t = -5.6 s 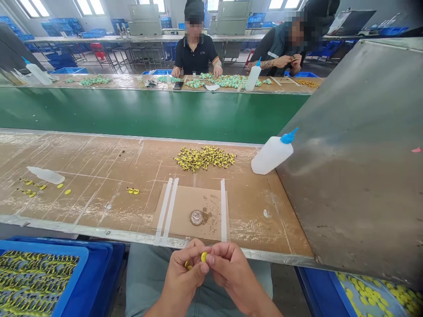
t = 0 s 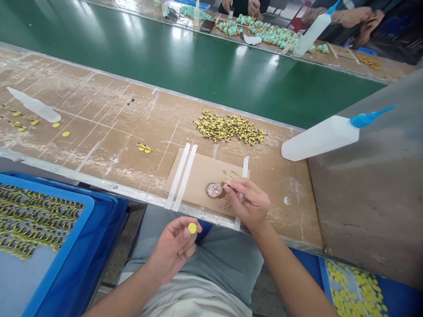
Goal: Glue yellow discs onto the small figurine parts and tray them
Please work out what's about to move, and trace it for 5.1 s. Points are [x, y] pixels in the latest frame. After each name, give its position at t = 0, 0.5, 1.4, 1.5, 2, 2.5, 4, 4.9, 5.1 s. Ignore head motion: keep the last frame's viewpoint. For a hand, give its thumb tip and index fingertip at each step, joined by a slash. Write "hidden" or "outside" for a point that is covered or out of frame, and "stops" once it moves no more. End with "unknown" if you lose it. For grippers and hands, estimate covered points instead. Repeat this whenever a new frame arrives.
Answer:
yellow disc: [192, 228] [192, 208] [213, 211] [212, 212] [213, 212] [214, 213] [216, 211] [219, 212] [220, 212]
yellow and black figurine part: [223, 185] [228, 185] [222, 210] [222, 210] [220, 211] [221, 214] [220, 214] [223, 216] [223, 217]
handful of yellow discs: [190, 275] [186, 231] hidden hidden hidden hidden [192, 224] [195, 228] [196, 229]
left hand: [191, 229]/[195, 224] [191, 210]/[193, 203] [210, 209]/[216, 203] [210, 209]/[217, 203] [211, 211]/[217, 203] [214, 213]/[219, 205] [216, 217]/[214, 206] [215, 221]/[220, 210] [216, 222]/[220, 210]
right hand: [228, 190]/[226, 184] [234, 185]/[236, 182] [227, 212]/[234, 206] [227, 213]/[233, 207] [225, 213]/[232, 209] [226, 216]/[231, 212] [224, 221]/[229, 218] [226, 225]/[232, 224] [228, 225]/[234, 224]

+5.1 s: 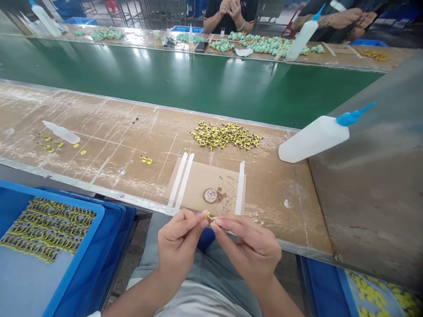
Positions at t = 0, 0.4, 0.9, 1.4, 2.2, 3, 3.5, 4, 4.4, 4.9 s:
yellow disc: [208, 215] [214, 224] [215, 225] [215, 225] [216, 245] [213, 232] [209, 229] [204, 222] [175, 210] [151, 165]
yellow and black figurine part: [211, 219] [218, 226] [219, 228] [220, 228] [219, 242] [217, 231] [213, 229] [207, 222] [179, 210] [152, 162]
handful of yellow discs: [186, 231] [187, 233] hidden hidden hidden hidden hidden hidden [149, 231] [122, 218]
left hand: [206, 224]/[208, 212] [216, 230]/[215, 222] [220, 231]/[216, 225] [219, 230]/[214, 227] [219, 247]/[214, 239] [210, 239]/[212, 231] [206, 236]/[211, 227] [201, 232]/[206, 222] [175, 219]/[171, 205] [116, 200]/[120, 192]
right hand: [217, 227]/[218, 224] [223, 232]/[227, 231] [222, 228]/[225, 228] [222, 226]/[224, 228] [218, 249]/[224, 239] [218, 231]/[221, 230] [216, 227]/[218, 229] [211, 221]/[211, 223] [180, 210]/[183, 207] [153, 165]/[153, 166]

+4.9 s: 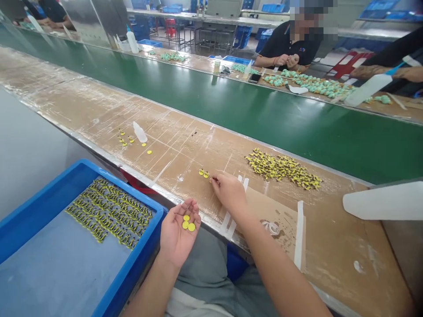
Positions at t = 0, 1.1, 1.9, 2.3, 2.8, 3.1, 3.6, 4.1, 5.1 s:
yellow disc: [186, 218] [219, 229] [256, 248] [283, 281] [289, 277] [290, 279] [293, 279] [294, 287] [267, 260]
handful of yellow discs: [188, 225] [205, 232] hidden hidden hidden hidden [276, 280] [278, 289] hidden
left hand: [183, 205]/[189, 199] [207, 214]/[213, 211] [256, 251]/[247, 238] [282, 279]/[277, 269] [296, 286]/[283, 265] [295, 281]/[283, 265] [299, 284]/[285, 271] [313, 300]/[286, 275] [277, 265]/[260, 250]
right hand: [214, 179]/[211, 180] [223, 225]/[220, 237] [264, 256]/[255, 257] [292, 287]/[285, 287] [303, 280]/[287, 277] [307, 286]/[290, 282] [309, 294]/[293, 284] [315, 192]/[317, 187] [307, 195]/[303, 191]

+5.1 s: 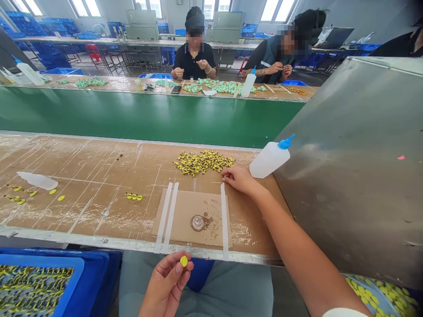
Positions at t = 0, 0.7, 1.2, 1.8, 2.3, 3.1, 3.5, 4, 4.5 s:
yellow disc: [184, 261] [183, 257] [181, 255] [168, 222] [170, 216] [170, 217] [169, 217] [170, 217] [172, 223]
yellow and black figurine part: hidden hidden [227, 166] [206, 210] [201, 217] [201, 218] [206, 215] [202, 216] [206, 216]
left hand: [186, 262]/[182, 253] [185, 260]/[180, 250] [184, 259]/[178, 249] [168, 226]/[165, 218] [170, 220]/[167, 211] [169, 221]/[168, 212] [170, 221]/[168, 212] [170, 221]/[168, 212] [171, 227]/[171, 217]
right hand: [225, 178]/[222, 177] [228, 179]/[222, 177] [225, 163]/[227, 165] [209, 211]/[210, 207] [206, 220]/[204, 215] [205, 220]/[206, 215] [210, 216]/[211, 211] [207, 222]/[205, 217] [209, 216]/[212, 213]

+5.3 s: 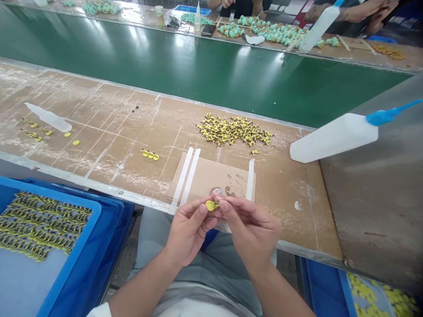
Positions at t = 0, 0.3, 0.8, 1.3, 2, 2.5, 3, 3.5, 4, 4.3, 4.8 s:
yellow disc: [210, 205] [211, 205] [211, 207] [212, 209] [214, 212] [219, 217] [218, 218] [219, 215] [220, 213] [219, 211] [215, 212]
yellow and black figurine part: [217, 204] [217, 205] [215, 205] [215, 208] [218, 213] [223, 221] [223, 222] [224, 219] [225, 217] [222, 212] [218, 214]
left hand: [207, 204]/[209, 195] [208, 205]/[211, 196] [209, 206]/[210, 196] [211, 207]/[215, 199] [215, 216]/[216, 204] [220, 222]/[220, 212] [218, 225]/[214, 221] [220, 224]/[216, 222] [222, 223]/[221, 220] [220, 214]/[217, 208] [218, 214]/[216, 213]
right hand: [221, 205]/[226, 200] [222, 207]/[227, 203] [219, 210]/[224, 204] [220, 210]/[224, 205] [222, 217]/[227, 215] [228, 227]/[234, 227] [227, 228]/[232, 227] [229, 227]/[233, 228] [230, 224]/[234, 225] [228, 213]/[230, 211] [221, 211]/[220, 212]

